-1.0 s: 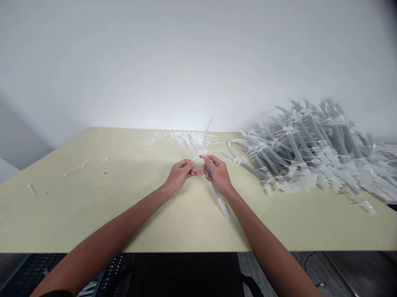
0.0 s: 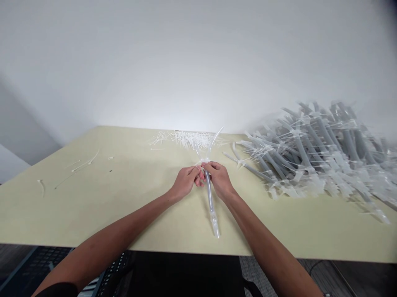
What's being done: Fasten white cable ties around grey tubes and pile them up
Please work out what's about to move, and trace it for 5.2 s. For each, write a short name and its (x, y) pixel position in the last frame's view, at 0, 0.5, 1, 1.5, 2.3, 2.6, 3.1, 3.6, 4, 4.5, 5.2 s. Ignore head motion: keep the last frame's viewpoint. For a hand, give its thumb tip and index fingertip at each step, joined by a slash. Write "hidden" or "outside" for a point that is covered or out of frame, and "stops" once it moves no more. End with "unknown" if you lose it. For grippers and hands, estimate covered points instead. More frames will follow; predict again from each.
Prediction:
grey branched tube: (207, 177) (209, 177) (202, 177) (202, 177) (199, 177) (191, 171) (193, 166) (214, 149) stops
white cable tie: hidden hidden hidden hidden hidden hidden hidden hidden (181, 157) (198, 170) (198, 171)
left hand: (200, 166)/(203, 179) (204, 168)/(207, 178) (204, 166)/(210, 174) (197, 165)/(198, 177) (203, 167)/(204, 176) (194, 161)/(195, 167) (189, 159)/(195, 160) (155, 151)/(157, 150) (175, 160)/(177, 160) (199, 171)/(199, 176) (197, 173)/(198, 177)
right hand: (204, 164)/(205, 171) (210, 159)/(201, 158) (206, 161)/(199, 160) (206, 163)/(202, 162) (206, 162)/(200, 161) (200, 167)/(194, 166) (192, 177)/(189, 175) (212, 160)/(208, 155) (209, 161)/(206, 154) (204, 169)/(202, 167) (204, 169)/(203, 173)

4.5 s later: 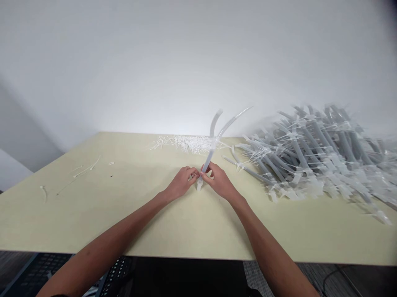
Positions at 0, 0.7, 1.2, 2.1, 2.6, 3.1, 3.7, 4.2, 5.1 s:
left hand: (199, 175)/(199, 179) (197, 176)/(198, 180) (205, 184)/(205, 178) (196, 176)/(198, 177) stops
right hand: (203, 172)/(202, 170) (203, 172)/(203, 177) (203, 172)/(208, 178) (202, 172)/(201, 174) stops

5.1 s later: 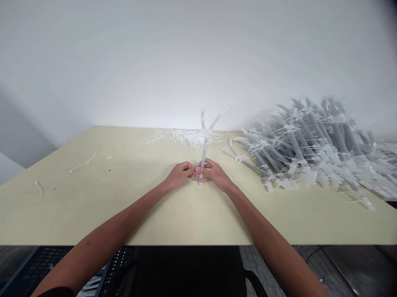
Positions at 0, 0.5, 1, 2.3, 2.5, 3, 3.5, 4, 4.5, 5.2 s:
grey branched tube: (205, 147) (206, 146) (209, 145) (215, 146) (217, 145) (219, 148) (219, 146) (216, 150) (229, 138) (211, 140)
white cable tie: (197, 172) (196, 171) (196, 168) (195, 167) (195, 166) (195, 165) (196, 165) (220, 147) (211, 151) (206, 158)
left hand: (196, 169)/(194, 173) (193, 170)/(190, 172) (198, 169)/(197, 170) (197, 167)/(194, 172) (199, 168)/(197, 169) (196, 168)/(196, 173) (199, 166)/(198, 172) (228, 175)/(227, 159) (199, 161)/(200, 154) (155, 136)/(156, 135)
right hand: (199, 169)/(199, 167) (200, 170)/(201, 168) (203, 164)/(199, 165) (202, 166)/(199, 165) (202, 164)/(198, 164) (201, 166)/(198, 165) (202, 164)/(199, 163) (219, 149)/(209, 152) (218, 147)/(214, 148) (205, 158)/(204, 160)

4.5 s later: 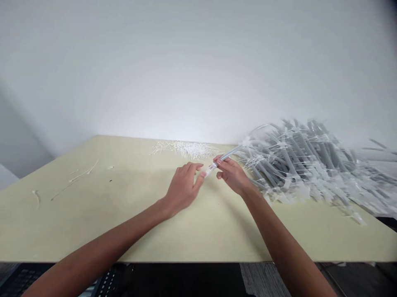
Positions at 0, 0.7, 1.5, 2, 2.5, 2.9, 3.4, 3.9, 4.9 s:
grey branched tube: (230, 153) (212, 154) (214, 153) (214, 156) (214, 155) (217, 156) (220, 157) (217, 156) (213, 157)
white cable tie: (213, 164) (207, 171) (202, 177) (200, 177) hidden hidden hidden hidden hidden
white cable tie: hidden hidden (165, 154) (195, 170) (201, 178) (201, 178) (202, 178) (203, 186) (199, 186)
left hand: (202, 174)/(203, 167) (157, 147)/(157, 146) (165, 146)/(164, 143) (188, 167)/(184, 172) (199, 180)/(198, 185) (198, 181)/(198, 186) (199, 181)/(199, 185) (210, 193)/(204, 188) (199, 185)/(198, 189)
right hand: (219, 161)/(215, 161) (207, 170)/(205, 173) (208, 172)/(206, 173) (207, 177)/(206, 174) (206, 178)/(205, 176) (208, 177)/(207, 178) (209, 177)/(207, 180) (207, 176)/(206, 180) (200, 188)/(201, 181)

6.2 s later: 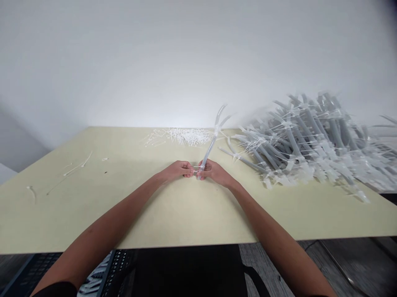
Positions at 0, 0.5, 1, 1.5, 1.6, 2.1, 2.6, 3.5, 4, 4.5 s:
grey branched tube: (213, 142) (206, 142) (208, 142) (208, 142) (208, 142) (208, 141) (210, 142) (221, 142) stops
right hand: (199, 174)/(200, 168) (200, 168)/(199, 168) (198, 169)/(200, 168) (199, 168)/(199, 167) (198, 168)/(199, 168) (197, 173)/(199, 167) (200, 173)/(201, 168) (202, 164)/(200, 162) (202, 164)/(201, 161) (203, 160)/(202, 162)

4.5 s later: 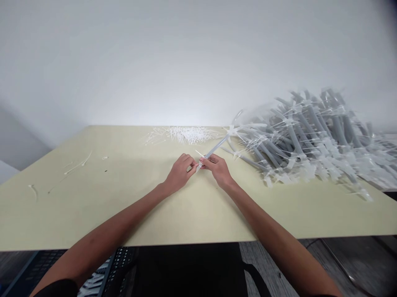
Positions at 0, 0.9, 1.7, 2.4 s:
grey branched tube: (223, 140) (223, 148) (209, 142) (204, 144)
white cable tie: (197, 166) (195, 163) (196, 171) (194, 175)
left hand: (197, 164)/(193, 169) (196, 165)/(195, 164) (180, 160)/(183, 159) (178, 159)/(180, 158)
right hand: (203, 159)/(201, 160) (204, 161)/(199, 156) (205, 163)/(202, 165) (202, 167)/(197, 167)

